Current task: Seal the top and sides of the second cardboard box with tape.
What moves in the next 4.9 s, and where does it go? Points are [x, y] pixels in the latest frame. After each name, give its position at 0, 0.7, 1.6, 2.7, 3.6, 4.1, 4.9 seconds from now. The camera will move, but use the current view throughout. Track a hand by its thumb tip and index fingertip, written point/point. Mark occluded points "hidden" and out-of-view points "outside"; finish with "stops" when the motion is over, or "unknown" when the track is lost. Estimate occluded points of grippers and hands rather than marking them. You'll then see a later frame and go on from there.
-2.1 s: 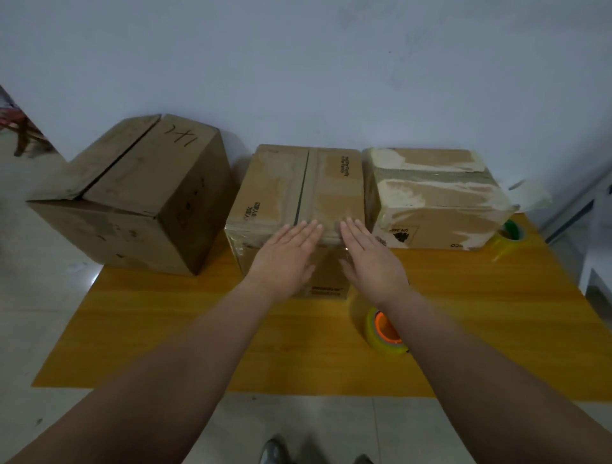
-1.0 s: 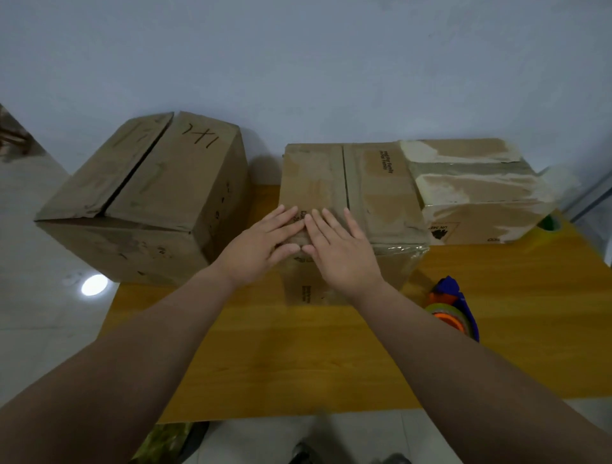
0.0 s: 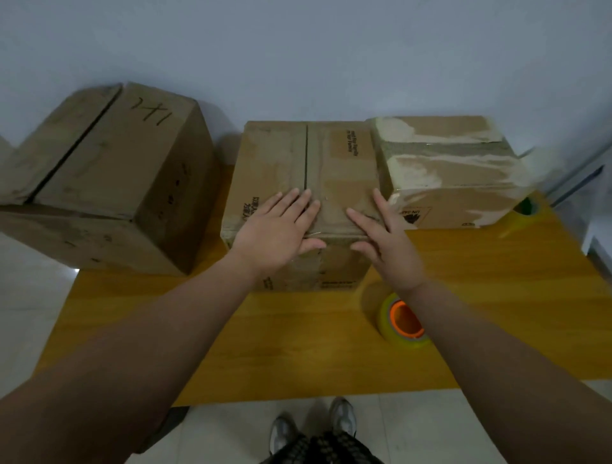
cardboard box with printed text: [304, 196] [301, 199] [302, 220] [282, 227] [315, 196] stops
blue and orange tape dispenser: [405, 319] [405, 319] [405, 319] [405, 319] [416, 310] [434, 308] [388, 294]
left hand: [326, 240]/[314, 196] [369, 244]/[366, 184] [284, 308]/[296, 251] [269, 286]/[255, 241] [371, 228]/[381, 191] [378, 274]/[376, 281] [336, 230]/[340, 245]
right hand: [352, 239]/[350, 209] [365, 227]/[357, 205] [353, 237]/[390, 229] [294, 244]/[351, 255] [409, 316]/[429, 286] [425, 306]/[430, 272] [366, 284]/[379, 217]

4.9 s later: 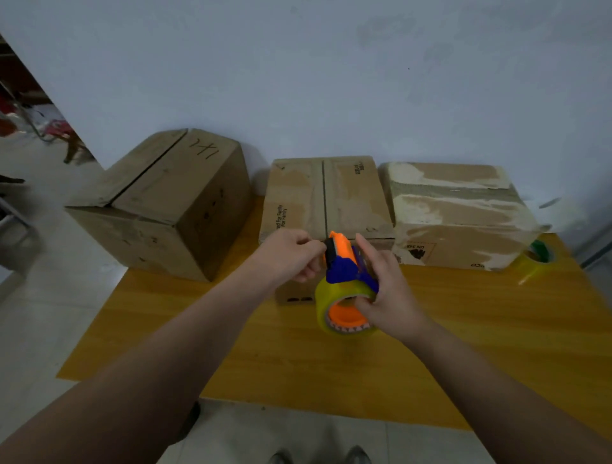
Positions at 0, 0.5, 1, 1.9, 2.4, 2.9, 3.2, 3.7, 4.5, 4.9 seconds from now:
blue and orange tape dispenser: [346, 287] [297, 257] [282, 233] [284, 231] [287, 233] [291, 234] [294, 235] [294, 234] [294, 233] [372, 234]
left hand: [321, 241]/[323, 252] [262, 222]/[255, 237] [231, 226]/[221, 250] [258, 249]/[252, 262] [261, 257]/[260, 276] [246, 230]/[285, 228] [262, 252]/[261, 244] [273, 255]/[278, 217] [277, 265]/[274, 225] [276, 258]/[276, 225]
right hand: [350, 295]/[357, 233] [310, 276]/[299, 211] [300, 237]/[279, 207] [298, 239]/[278, 218] [300, 237]/[276, 219] [300, 235]/[276, 219] [301, 238]/[276, 217] [298, 236]/[276, 219] [303, 251]/[278, 212] [364, 241]/[339, 217]

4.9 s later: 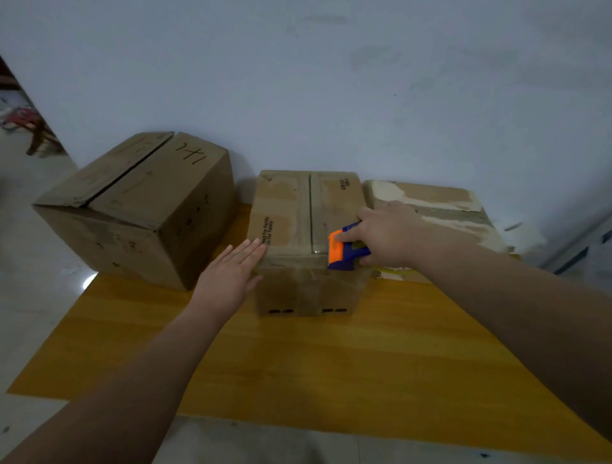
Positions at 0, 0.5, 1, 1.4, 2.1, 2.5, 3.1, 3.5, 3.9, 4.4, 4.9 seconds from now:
blue and orange tape dispenser: [363, 252] [367, 252] [421, 249] [413, 255] [417, 259] [465, 259] [437, 272] [427, 276] [441, 305] [401, 323] [398, 331]
left hand: [262, 270]/[264, 236] [316, 273]/[315, 234] [315, 270]/[314, 236] [340, 270]/[333, 234] [357, 272]/[358, 237] [362, 269]/[362, 237] [372, 265]/[379, 238] [374, 264]/[377, 234] [360, 267]/[375, 238] [377, 264]/[368, 246] [385, 266]/[368, 248]
right hand: [351, 257]/[328, 231] [350, 250]/[329, 236] [398, 256]/[379, 226] [393, 257]/[373, 238] [399, 263]/[380, 232] [453, 271]/[431, 233] [424, 273]/[403, 254] [419, 270]/[406, 260] [421, 297]/[408, 282] [405, 309]/[413, 321] [389, 253]/[389, 254]

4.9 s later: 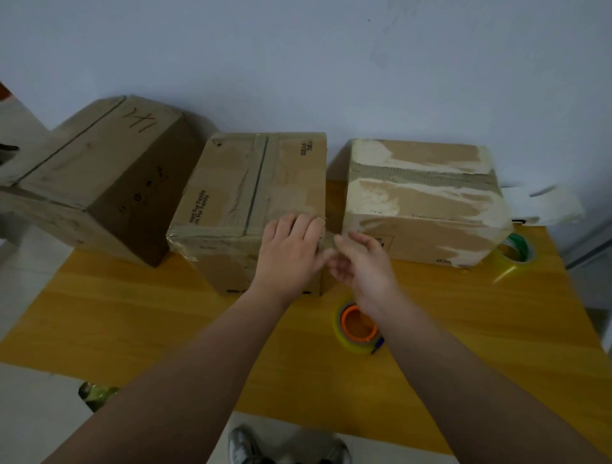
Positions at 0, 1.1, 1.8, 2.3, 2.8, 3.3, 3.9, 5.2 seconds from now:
left hand: [331, 249]/[313, 226] [301, 257]/[310, 217] [301, 259]/[313, 217] [303, 257]/[314, 219] [270, 259]/[271, 216] [176, 237]/[184, 219] [197, 251]/[205, 207] [278, 222]/[285, 184]
right hand: [335, 234]/[344, 232] [301, 293]/[318, 260] [318, 247]/[328, 258] [307, 252]/[335, 260] [300, 239]/[303, 198] [241, 243]/[257, 201] [185, 238]/[219, 207] [303, 202]/[321, 179]

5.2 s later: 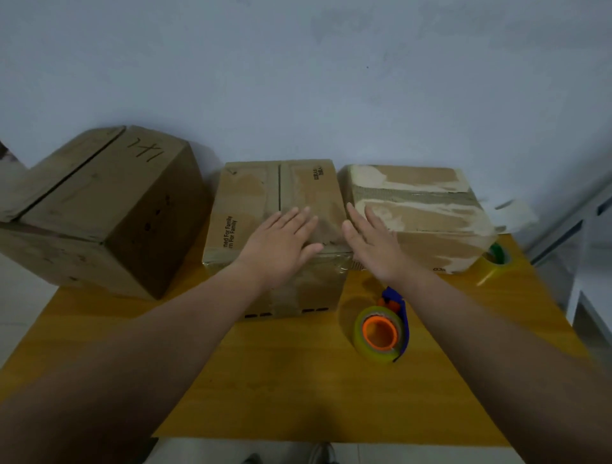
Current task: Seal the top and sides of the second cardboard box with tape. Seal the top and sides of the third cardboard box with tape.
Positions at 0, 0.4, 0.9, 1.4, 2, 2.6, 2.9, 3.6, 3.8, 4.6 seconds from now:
cardboard box with printed text: [279, 232] [281, 230] [280, 226] [281, 230] [267, 235] [239, 254] [239, 250] [285, 196] [288, 194] [290, 183]
left hand: [324, 242]/[318, 208] [331, 269]/[322, 219] [351, 250]/[351, 218] [277, 262]/[278, 225] [210, 281]/[235, 253] [176, 274]/[181, 230] [185, 265]/[186, 228] [244, 198]/[237, 175] [248, 197]/[244, 172] [17, 213]/[30, 203]
right hand: [343, 223]/[348, 202] [325, 269]/[337, 227] [351, 227]/[335, 228] [357, 227]/[349, 233] [307, 242]/[358, 246] [314, 254]/[328, 243] [296, 242]/[306, 235] [312, 207]/[333, 178] [312, 204]/[328, 173] [61, 222]/[74, 211]

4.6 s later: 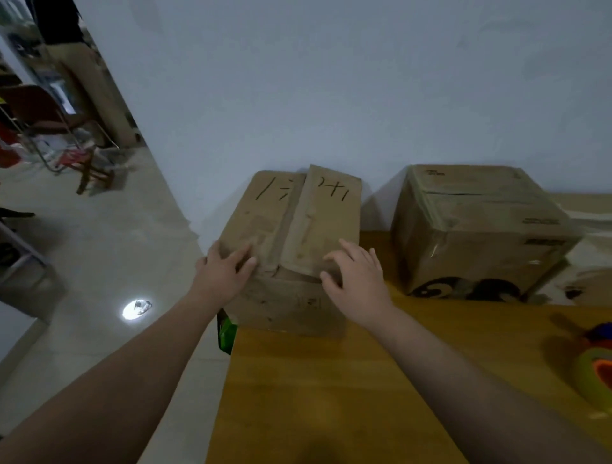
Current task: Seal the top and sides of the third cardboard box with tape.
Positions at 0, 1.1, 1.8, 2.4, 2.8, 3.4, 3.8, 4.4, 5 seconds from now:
large cardboard box with handwritten marks: [290, 249] [331, 322] [452, 347] [499, 340] [527, 339] [531, 352] [511, 354] outside outside
blue and orange tape dispenser: [597, 368] [597, 368] [597, 368] outside [587, 372] outside [524, 290] [594, 289] [609, 304]
left hand: [254, 257]/[248, 246] [399, 421]/[410, 360] outside/[583, 369] outside outside [550, 331]/[496, 278] [460, 330]/[419, 289] [561, 352]/[497, 302] [555, 270]/[556, 296]
right hand: [323, 267]/[321, 255] [420, 322]/[422, 310] [578, 340]/[559, 311] outside outside outside [545, 292]/[555, 278] outside outside

